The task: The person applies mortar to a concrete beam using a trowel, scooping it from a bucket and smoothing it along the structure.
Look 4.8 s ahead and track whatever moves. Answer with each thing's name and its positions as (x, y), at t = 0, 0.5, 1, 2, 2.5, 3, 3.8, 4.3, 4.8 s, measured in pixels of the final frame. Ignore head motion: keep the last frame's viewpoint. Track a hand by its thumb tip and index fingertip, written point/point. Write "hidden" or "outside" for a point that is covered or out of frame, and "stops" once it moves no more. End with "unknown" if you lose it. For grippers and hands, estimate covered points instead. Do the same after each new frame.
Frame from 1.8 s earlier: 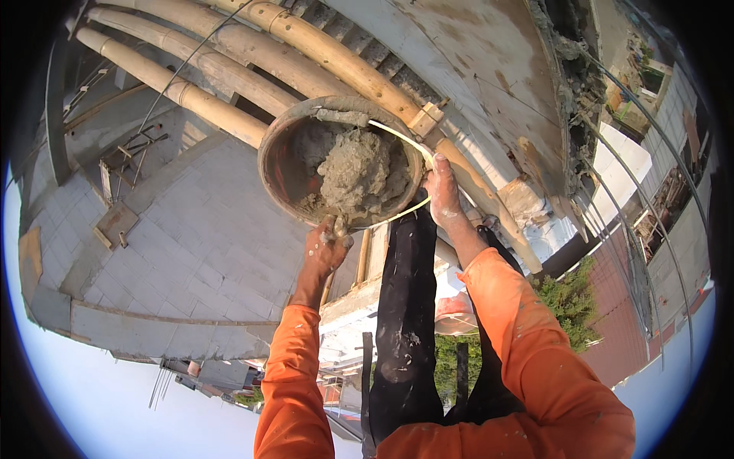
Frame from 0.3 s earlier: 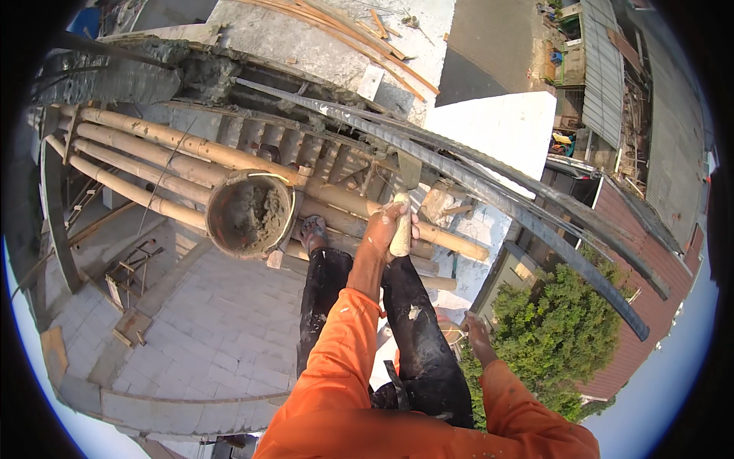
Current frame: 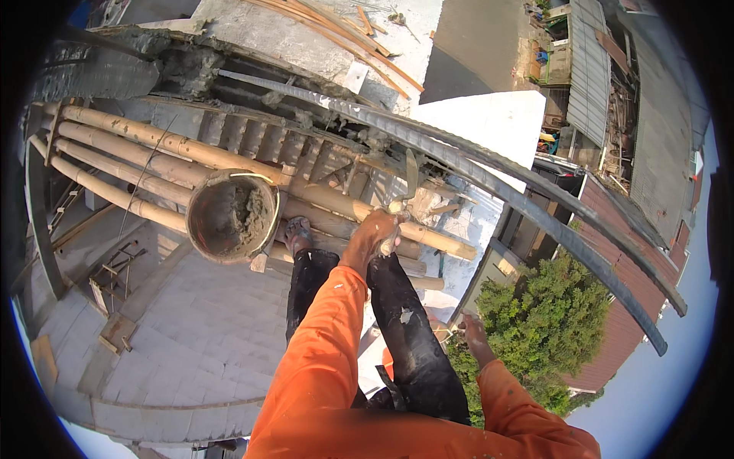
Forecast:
mortar bucket with pale handle: (234, 216) (234, 216) (234, 216) (234, 216) (234, 216) (227, 209) (381, 223) (399, 224) (417, 227)
wooden-handled trowel: (406, 195) (374, 187) (370, 182) (339, 199) (205, 299) (217, 314) (323, 211) (358, 207) (383, 224)
left hand: (399, 213)/(394, 223) (373, 188)/(369, 196) (360, 184)/(360, 194) (325, 228)/(316, 219) (224, 335)/(217, 335) (226, 355)/(219, 349) (294, 223)/(296, 212) (353, 224)/(350, 218) (378, 233)/(378, 225)
right hand: (466, 314)/(461, 311) (452, 318)/(447, 316) (454, 322)/(449, 319) (447, 292)/(440, 288) (278, 245)/(300, 229) (257, 232)/(260, 228) (400, 243)/(402, 232) (419, 239)/(419, 235) (422, 245)/(421, 245)

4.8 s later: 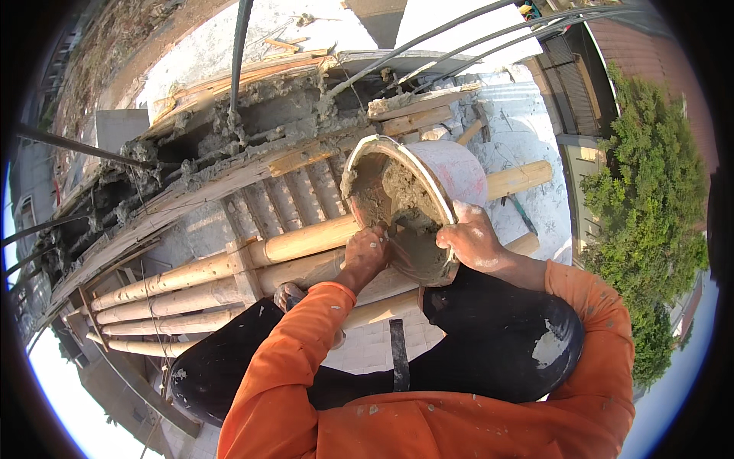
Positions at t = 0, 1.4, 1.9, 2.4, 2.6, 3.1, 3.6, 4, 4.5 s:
mortar bucket with pale handle: (411, 207) (404, 221) (409, 221) (408, 214) (408, 214) (404, 215) (417, 208) (415, 206) (408, 209)
wooden-handled trowel: (387, 227) (389, 254) (313, 245) (143, 195) (146, 182) (167, 107) (183, 154) (135, 220) (119, 214)
left hand: (387, 246)/(383, 232) (365, 276)/(368, 254) (264, 284)/(268, 258) (119, 247)/(125, 216) (116, 253)/(113, 217) (169, 168)/(161, 163) (169, 202)/(164, 198) (124, 270)/(126, 255) (118, 273)/(115, 253)
right hand: (445, 229)/(446, 229) (461, 236)/(460, 238) (478, 219)/(472, 206) (484, 201)/(479, 195) (483, 203)/(481, 210) (475, 200)/(467, 185) (484, 196)/(483, 178) (485, 194)/(479, 178) (480, 194)/(476, 200)

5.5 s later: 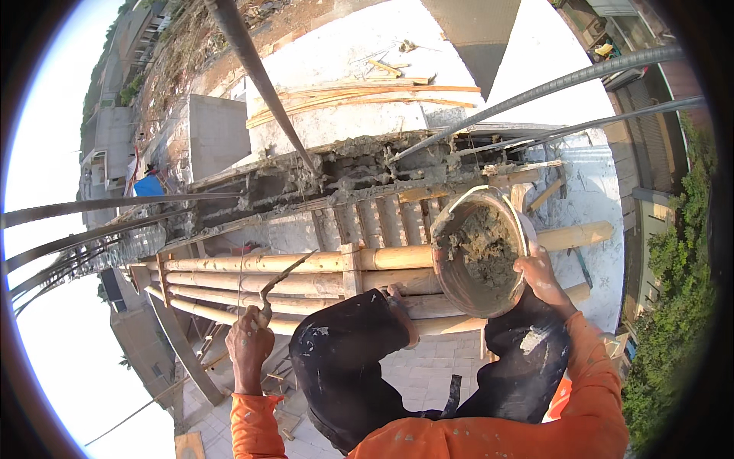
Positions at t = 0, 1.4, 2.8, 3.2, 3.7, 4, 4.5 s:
mortar bucket with pale handle: (482, 251) (474, 432) (503, 397) (511, 386) (486, 395) (484, 391) (489, 402)
wooden-handled trowel: (276, 281) (443, 414) (410, 409) (262, 221) (282, 219) (278, 260) (438, 350)
left hand: (264, 321)/(260, 320) (411, 431)/(420, 420) outside/(372, 439) (265, 243)/(278, 228) (278, 219)/(282, 218) (284, 314)/(283, 292) (417, 374)/(421, 353)
right hand: (519, 263)/(519, 255) outside (557, 454)/(574, 426) (562, 455)/(581, 420) outside/(558, 434) (535, 454)/(554, 428) outside/(509, 450)

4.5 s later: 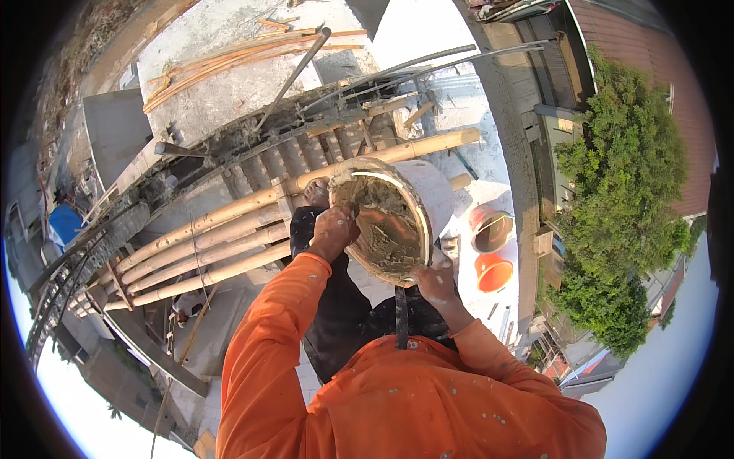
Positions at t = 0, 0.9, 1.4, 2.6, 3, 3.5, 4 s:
mortar bucket with pale handle: (388, 218) (409, 211) (397, 219) (400, 207) (402, 214) (399, 215) (394, 218)
wooden-handled trowel: (354, 207) (396, 236) (382, 208) (365, 219) (339, 207) (377, 230) (399, 244)
left hand: (347, 223)/(346, 211) (373, 259)/(373, 237) (374, 226)/(370, 216) (348, 259)/(344, 247) (332, 226)/(328, 220) (358, 253)/(361, 250) (364, 269)/(377, 252)
right hand: (417, 266)/(414, 246) (450, 253)/(452, 235) (437, 263)/(436, 240) (429, 255)/(429, 238) (428, 268)/(433, 264) (434, 272)/(428, 251) (443, 260)/(435, 234)

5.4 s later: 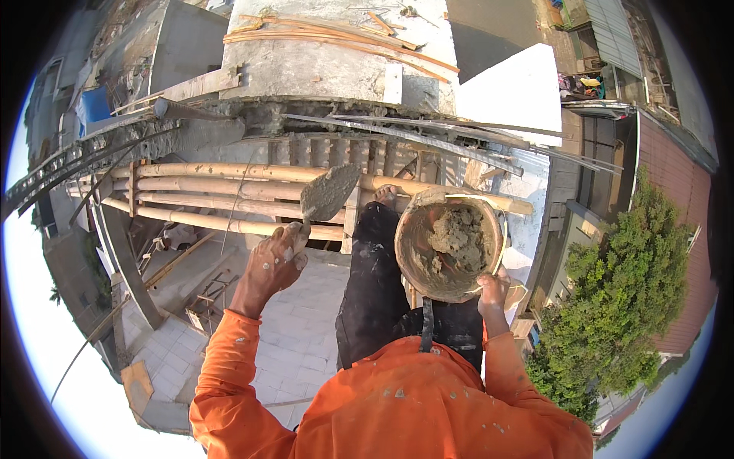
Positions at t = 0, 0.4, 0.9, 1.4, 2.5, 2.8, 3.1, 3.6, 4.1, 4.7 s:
mortar bucket with pale handle: (450, 246) (454, 240) (473, 243) (473, 247) (474, 254) (471, 251) (474, 253) (458, 256) (463, 257) (478, 257)
wooden-handled trowel: (321, 204) (458, 230) (452, 218) (432, 205) (455, 277) (399, 245) (317, 174) (303, 191) (452, 248) (444, 257)
left hand: (300, 253)/(301, 228) (433, 264)/(434, 248) (431, 249)/(432, 237) (427, 234)/(423, 221) (422, 295)/(433, 279) (371, 287)/(376, 265) (311, 214)/(307, 206) (297, 233)/(291, 213) (440, 275)/(442, 260) (428, 281)/(425, 270)
right hand: (488, 274)/(491, 269) (488, 273)/(492, 252) (499, 276)/(500, 266) (489, 282)/(493, 278) (504, 293)/(506, 276) (508, 288)/(512, 270) (505, 293)/(513, 283) (496, 292)/(501, 277) (485, 302)/(493, 285) (494, 299)/(501, 282)

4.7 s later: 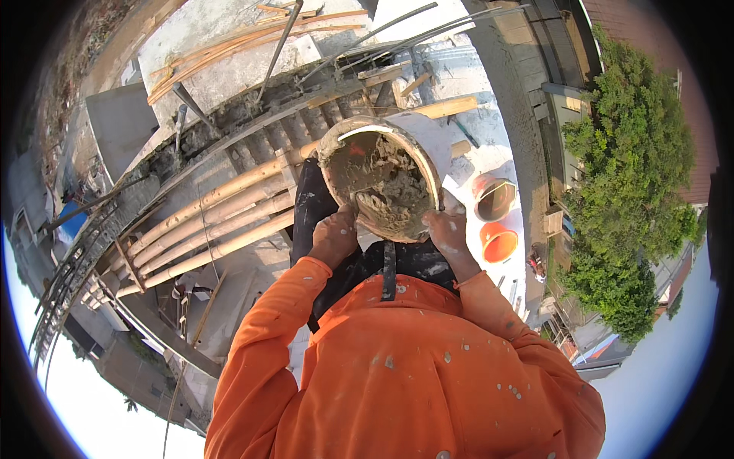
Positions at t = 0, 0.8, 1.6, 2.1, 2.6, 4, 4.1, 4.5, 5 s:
mortar bucket with pale handle: (383, 177) (390, 168) (400, 160) (406, 162) (399, 169) (390, 171) (389, 173) stops
wooden-handled trowel: (359, 193) (378, 191) (342, 144) (350, 167) (378, 194) (155, 212) (160, 209) (186, 180) (197, 173)
left hand: (351, 224)/(345, 214) (354, 233)/(355, 219) (321, 174)/(321, 167) (349, 189)/(360, 182) (365, 210)/(370, 196) (159, 231)/(158, 237) (165, 229)/(163, 234) (208, 188)/(207, 192) (220, 181)/(222, 180)
right hand: (427, 214)/(425, 193) (433, 210)/(433, 187) (418, 215)/(418, 195) (424, 232)/(418, 211) (437, 226)/(436, 202) (442, 198)/(448, 192) (442, 199)/(448, 193) (443, 201)/(446, 192) (447, 206)/(443, 207)

